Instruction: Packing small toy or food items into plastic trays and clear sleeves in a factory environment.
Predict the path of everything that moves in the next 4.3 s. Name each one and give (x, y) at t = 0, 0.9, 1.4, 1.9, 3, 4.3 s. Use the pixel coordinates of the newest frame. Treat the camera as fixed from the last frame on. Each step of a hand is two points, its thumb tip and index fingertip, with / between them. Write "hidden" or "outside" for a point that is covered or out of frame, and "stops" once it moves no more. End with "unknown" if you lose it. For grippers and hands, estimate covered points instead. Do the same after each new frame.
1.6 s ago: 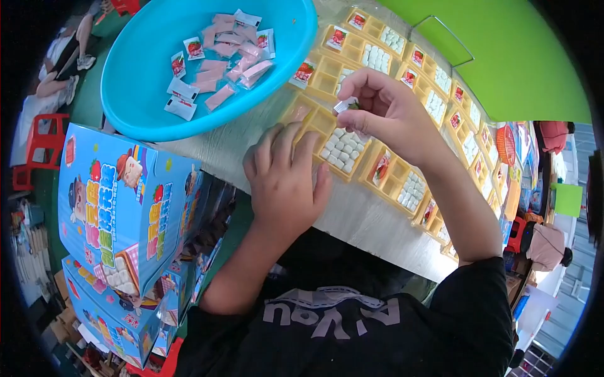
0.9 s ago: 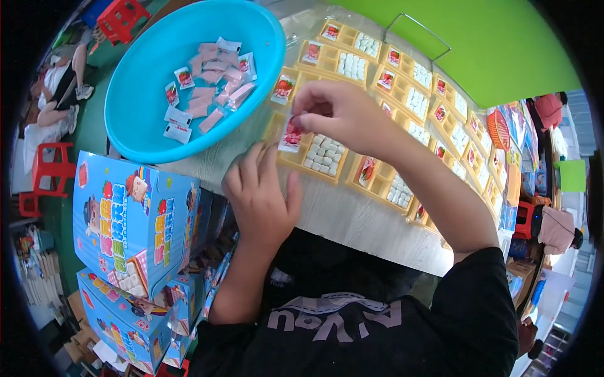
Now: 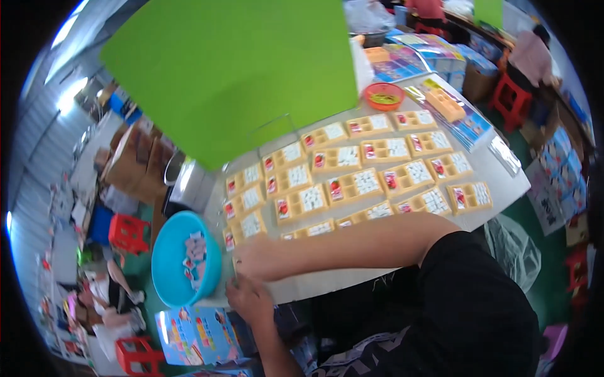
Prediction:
clear plastic tray lid: (505, 156) (505, 156) (505, 156) (505, 156) (516, 153) (374, 253)
clear plastic tray lid: (505, 156) (505, 156) (505, 156) (505, 156) (516, 153) (376, 255)
clear plastic tray lid: (505, 156) (505, 156) (505, 156) (505, 156) (516, 153) (376, 256)
left hand: (254, 282)/(240, 273) (229, 282)/(217, 268) (224, 279)/(210, 269) (263, 271)/(247, 255) (363, 253)/(363, 238) (404, 284)/(397, 276)
right hand: (254, 272)/(253, 267) (375, 312)/(368, 310) (390, 302)/(386, 297) (483, 214)/(490, 186) (513, 165)/(519, 153) (407, 274)/(381, 252)

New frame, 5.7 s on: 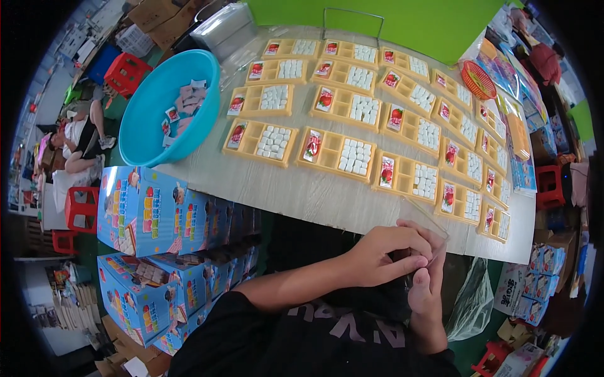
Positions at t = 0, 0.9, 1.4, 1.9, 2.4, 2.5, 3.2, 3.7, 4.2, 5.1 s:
clear plastic tray lid: (424, 226) (500, 223) (493, 222) (498, 221) stops
clear plastic tray lid: (423, 227) (422, 238) (422, 236) (425, 232) (398, 223) (390, 224) (397, 222) (469, 200) (457, 199) (460, 203)
clear plastic tray lid: (422, 228) (415, 239) (414, 237) (421, 234) (392, 225) (383, 226) (388, 224) (386, 237) (368, 227) (403, 180)
left hand: (421, 265)/(423, 258) (393, 252)/(390, 256) (394, 240)/(392, 246) (412, 245)/(407, 246) (402, 260)/(399, 253) (393, 259)/(387, 250) (397, 252)/(392, 246) (370, 250)/(369, 249) (349, 232)/(353, 232) (359, 213)/(364, 205)
right hand: (424, 271)/(418, 224) (499, 247)/(514, 220) (487, 241)/(495, 215) (471, 259)/(484, 231) (406, 260)/(397, 231) (398, 253)/(388, 230) (405, 252)/(389, 229) (440, 254)/(462, 228) (450, 220)/(456, 199) (415, 216)/(420, 184)

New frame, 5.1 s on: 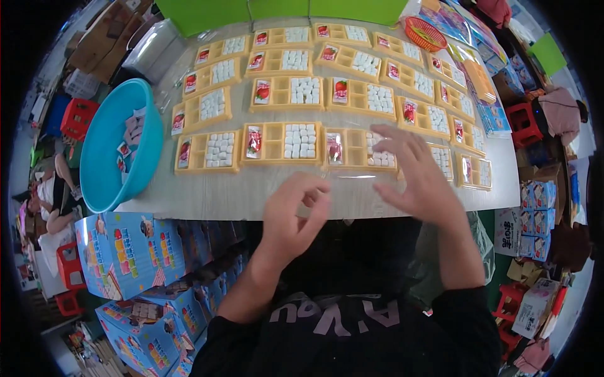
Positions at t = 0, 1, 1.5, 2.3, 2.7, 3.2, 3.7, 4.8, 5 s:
clear plastic tray lid: (167, 96) (167, 96) (178, 87) (173, 86) (160, 64) outside (513, 182) hidden hidden
left hand: (321, 199)/(324, 190) (280, 186)/(270, 167) (288, 188)/(280, 170) (283, 187)/(275, 169) (286, 189)/(277, 171) (273, 192)/(268, 176) (282, 185)/(276, 173) (294, 195)/(284, 178) (291, 193)/(282, 177)
right hand: (383, 188)/(378, 153) (220, 79)/(209, 71) (185, 92)/(168, 86) (169, 81)/(161, 82) (181, 49)/(168, 51) outside (521, 171)/(519, 169) (166, 49)/(128, 57) (166, 49)/(130, 56)

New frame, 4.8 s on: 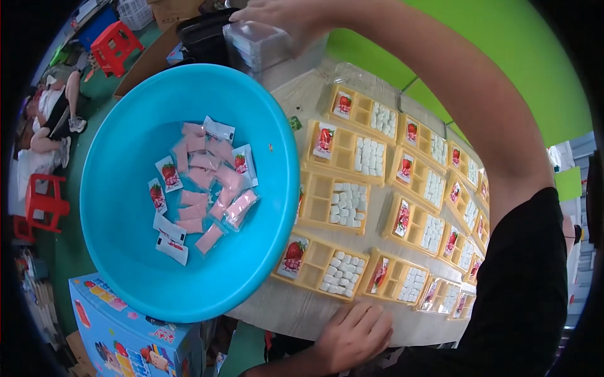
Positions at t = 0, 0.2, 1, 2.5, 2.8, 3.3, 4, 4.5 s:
thick stack of clear lids: (269, 42) (271, 43) (284, 52) (467, 327) (426, 354) (423, 363) (410, 354) (366, 348)
left hand: (388, 331)/(388, 318) (387, 330)/(387, 316) (385, 326)/(384, 313) (376, 353)/(376, 305) (398, 373)/(412, 321) outside/(419, 342) outside/(406, 336) outside/(347, 331)
right hand: (298, 51)/(236, 18) (303, 54)/(242, 19) (309, 63)/(263, 25) (478, 371)/(468, 280) outside/(443, 328) (454, 376)/(454, 342) (434, 367)/(437, 343) (408, 363)/(417, 361)

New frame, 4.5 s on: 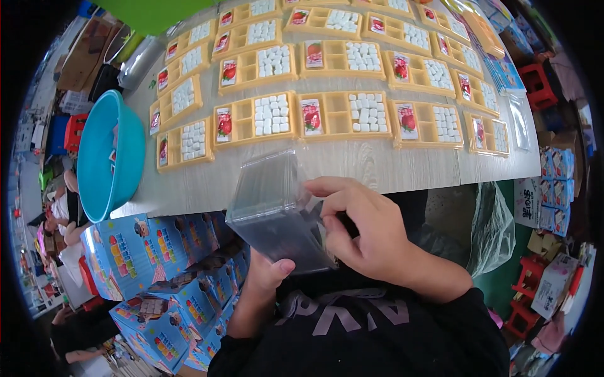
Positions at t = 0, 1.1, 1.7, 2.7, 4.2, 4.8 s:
thick stack of clear lids: (278, 215) (255, 241) (249, 243) (242, 282) (224, 267) (223, 273)
clear plastic tray lid: hidden (239, 111) (244, 122) hidden (255, 123) (255, 123)
left hand: (283, 261)/(277, 207) (247, 279)/(261, 232) (248, 280)/(255, 236) (218, 295)/(233, 261) (205, 283)/(226, 245) (204, 282)/(223, 248)
right hand: (331, 220)/(327, 210) (225, 82)/(230, 76) (239, 113)/(241, 93) (280, 204)/(274, 199) (112, 103)/(91, 93) (93, 131)/(87, 114)

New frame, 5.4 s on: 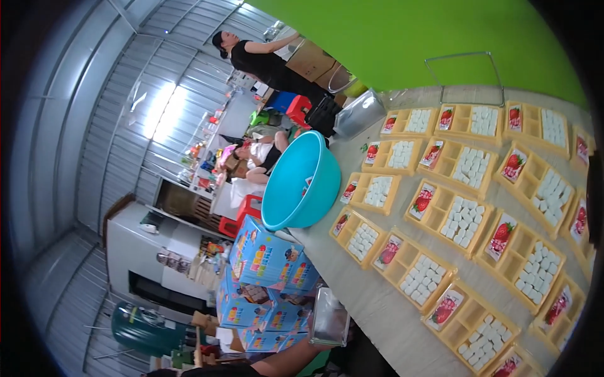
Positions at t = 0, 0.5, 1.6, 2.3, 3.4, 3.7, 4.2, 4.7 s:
thick stack of clear lids: (330, 317) (349, 314) outside outside (335, 372) (340, 372) hidden hidden
thin stack of clear lids: hidden hidden outside (373, 367) (363, 355) (365, 344) (348, 337) (345, 333)
left hand: (307, 313)/(346, 308) (335, 320)/(363, 312) outside/(402, 376) outside (342, 364)/(349, 353) (347, 364)/(374, 331) (322, 361)/(372, 345) (320, 357)/(372, 324)
right hand: (370, 289)/(375, 267) (420, 345)/(420, 328) outside outside outside/(353, 374) (358, 376)/(354, 371) (336, 366)/(340, 359) (336, 363)/(340, 358)

